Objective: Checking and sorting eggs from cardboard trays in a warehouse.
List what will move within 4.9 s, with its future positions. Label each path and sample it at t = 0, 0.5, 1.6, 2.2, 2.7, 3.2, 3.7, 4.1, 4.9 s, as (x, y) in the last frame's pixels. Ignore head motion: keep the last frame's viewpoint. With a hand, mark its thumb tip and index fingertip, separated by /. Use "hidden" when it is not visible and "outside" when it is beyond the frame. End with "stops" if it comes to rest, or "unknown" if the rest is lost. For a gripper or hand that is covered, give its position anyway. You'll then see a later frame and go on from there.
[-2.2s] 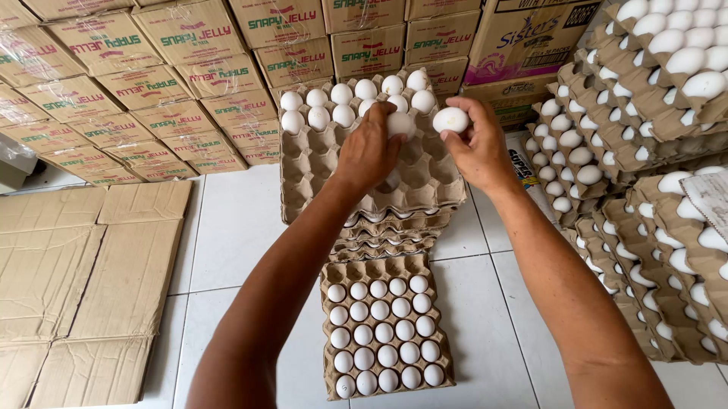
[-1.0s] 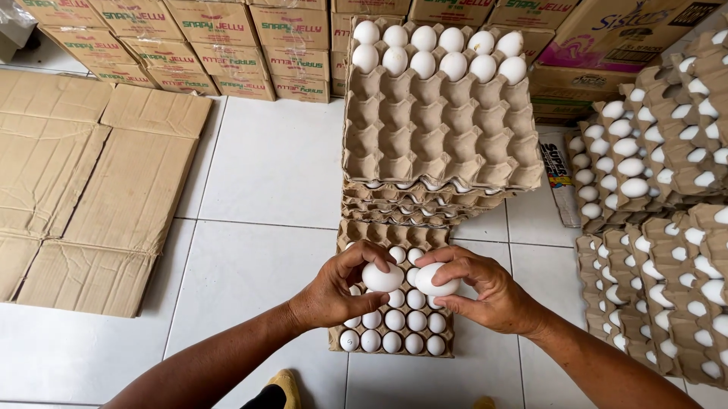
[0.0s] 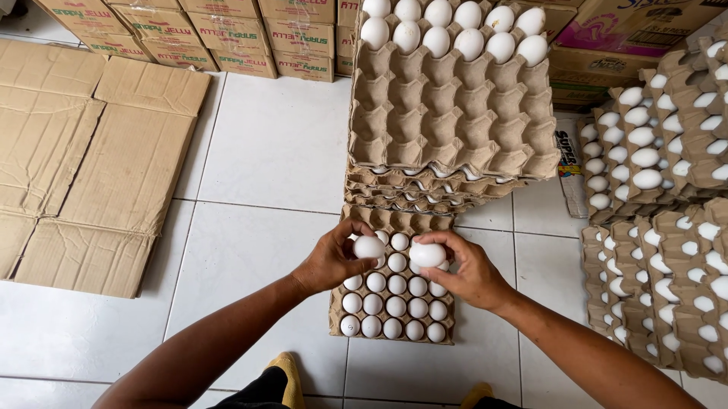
white egg: (369, 248) (357, 230) hidden hidden hidden hidden (358, 229) stops
white egg: (428, 253) (389, 227) (379, 223) (380, 223) (380, 223) stops
white egg: (374, 32) (374, 32) (374, 32) (374, 32) (374, 32) (374, 32) (374, 32) (378, 36) (386, 44)
left hand: (376, 264)/(372, 238) (362, 239)/(360, 219) (373, 227)/(366, 215) (365, 225)/(365, 217) (361, 226)/(363, 219) (367, 232)/(372, 225) (387, 138)/(390, 128) (377, 54)/(379, 20) (372, 62)/(380, 27)
right hand: (423, 276)/(419, 246) (386, 237)/(387, 214) (390, 230)/(384, 207) (392, 230)/(385, 209) (387, 230)/(385, 210) (384, 249)/(390, 225) (433, 175)/(428, 150) (412, 65)/(406, 24) (419, 54)/(411, 34)

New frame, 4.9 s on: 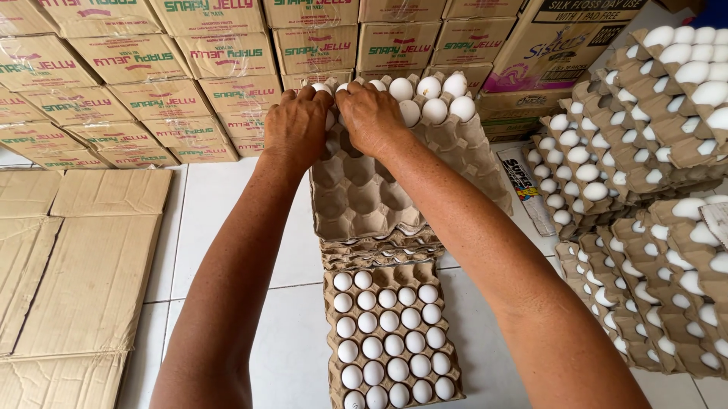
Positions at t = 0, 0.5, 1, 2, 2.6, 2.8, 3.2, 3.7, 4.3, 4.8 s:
white egg: (329, 118) (318, 110) (362, 238) outside (392, 334) (388, 315) hidden hidden hidden hidden
white egg: hidden (349, 107) (438, 237) outside (456, 329) (434, 302) (413, 286) (408, 279) stops
left hand: (320, 136)/(320, 105) (325, 125)/(312, 93) (367, 263)/(360, 216) outside (397, 359)/(401, 324) (395, 328)/(395, 301) (392, 293)/(398, 279) (390, 288)/(392, 276) (389, 289)/(389, 279) (399, 297)/(403, 285)
right hand: (361, 120)/(349, 106) (356, 126)/(350, 94) (435, 259)/(430, 220) outside (451, 351)/(443, 320) (430, 315)/(426, 294) (414, 298)/(412, 275) (415, 285)/(411, 272) (412, 280)/(412, 277) (416, 298)/(416, 267)

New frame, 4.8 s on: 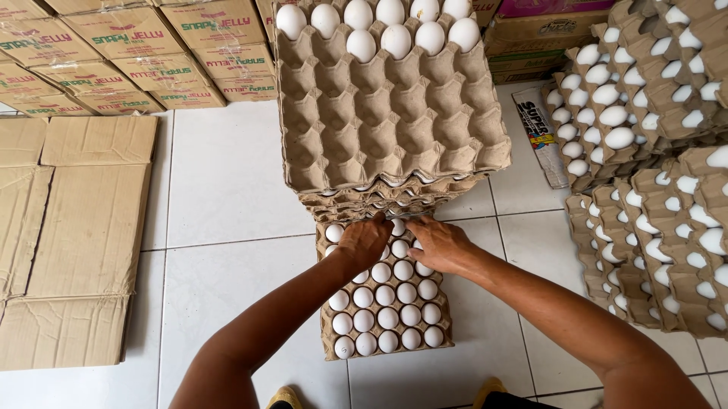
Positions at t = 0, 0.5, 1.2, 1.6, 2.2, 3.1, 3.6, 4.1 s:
white egg: (361, 45) (361, 45) (364, 56) (361, 43) (418, 222) (441, 260) (434, 258) (424, 217)
left hand: (388, 246)/(393, 235) (390, 192)/(397, 173) (349, 106)/(343, 93) (343, 97)/(330, 65) (403, 249)/(406, 199) (427, 292)/(432, 263) (395, 277)/(397, 253) (388, 278)/(388, 259)
right hand: (407, 248)/(409, 217) (411, 156)/(409, 137) (376, 75)/(356, 38) (366, 69)/(357, 27) (428, 252)/(421, 211) (448, 279)/(440, 247) (436, 271)/(432, 248) (420, 223)/(428, 208)

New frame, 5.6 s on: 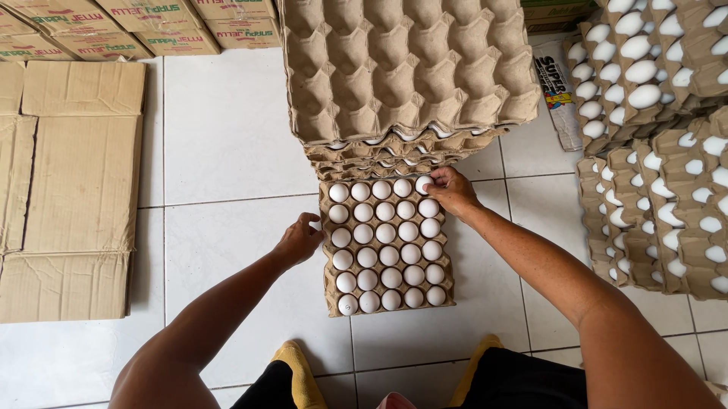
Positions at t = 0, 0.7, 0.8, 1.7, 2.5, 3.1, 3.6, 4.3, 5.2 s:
cardboard tray full of eggs: (386, 244) (386, 244) (386, 244) (386, 244) (386, 244) (384, 249) (390, 256) (376, 258) (282, 258)
left hand: (323, 232)/(314, 220) (327, 237)/(318, 223) (327, 237)/(318, 223) (277, 145)/(274, 137) (319, 255)/(314, 251) (323, 255)/(326, 248) (331, 259)/(333, 254) (314, 256)/(315, 258) (208, 257)/(219, 262)
right hand: (424, 187)/(432, 177) (436, 202)/(444, 201) (438, 202)/(444, 205) (504, 171)/(495, 169) (454, 234)/(452, 229) (446, 239)/(444, 235) (450, 245)/(448, 243) (434, 249)/(434, 250) (339, 248)/(338, 238)

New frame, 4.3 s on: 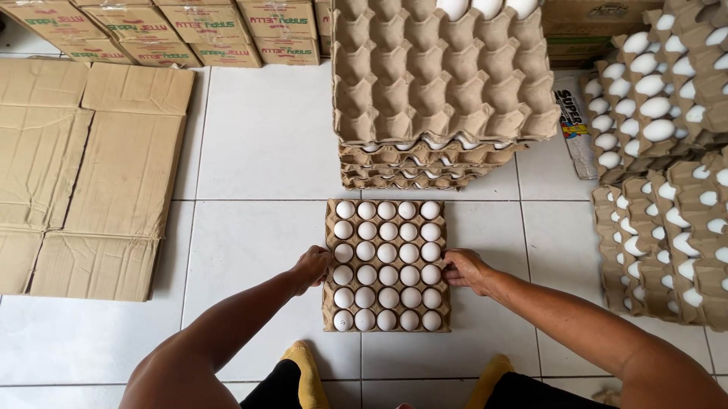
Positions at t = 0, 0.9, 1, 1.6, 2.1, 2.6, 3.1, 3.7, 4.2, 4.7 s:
cardboard tray full of eggs: (387, 265) (293, 255) (284, 250) (274, 243) (265, 244) (272, 248) stops
partly filled cardboard egg tray: (441, 59) (441, 59) (441, 59) (441, 59) (441, 59) (441, 59) (430, 58) (428, 56) (434, 54) (436, 36)
left hand: (330, 254)/(330, 257) (232, 246)/(241, 253) (223, 242)/(231, 250) (218, 237)/(221, 240) (208, 230)/(210, 236) (223, 136)/(220, 138) (341, 29)/(338, 36) (335, 39)/(339, 35) (339, 39)/(323, 14) (334, 10)/outside
right hand: (444, 259)/(443, 261) (353, 249)/(353, 242) (344, 244)/(345, 238) (334, 241)/(335, 232) (335, 251)/(333, 238) (427, 198)/(400, 184) (545, 52)/(539, 40) (522, 64)/(516, 39) (527, 65)/(530, 35) (537, 53)/(539, 18)

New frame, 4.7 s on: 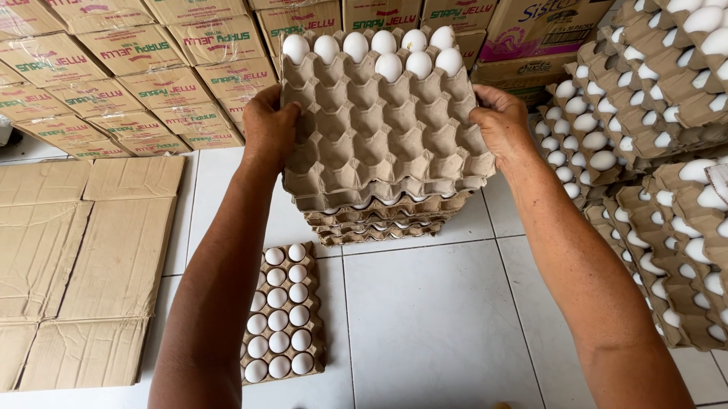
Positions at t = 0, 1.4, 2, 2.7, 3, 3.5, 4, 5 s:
partly filled cardboard egg tray: (381, 112) (382, 102) (395, 113) (535, 303) (537, 342) (440, 341) (405, 326) (425, 304)
left hand: (294, 104)/(291, 87) (302, 97)/(300, 83) (303, 113)/(299, 94) (435, 304)/(418, 267) (448, 344)/(429, 305) (377, 350)/(362, 324) (352, 332)/(337, 316) (371, 314)/(362, 300)
right hand: (469, 116)/(465, 88) (461, 105)/(461, 78) (495, 123)/(493, 86) (660, 341)/(664, 299) (642, 378)/(650, 340) (510, 356)/(511, 327) (468, 338)/(467, 313) (484, 318)/(484, 296)

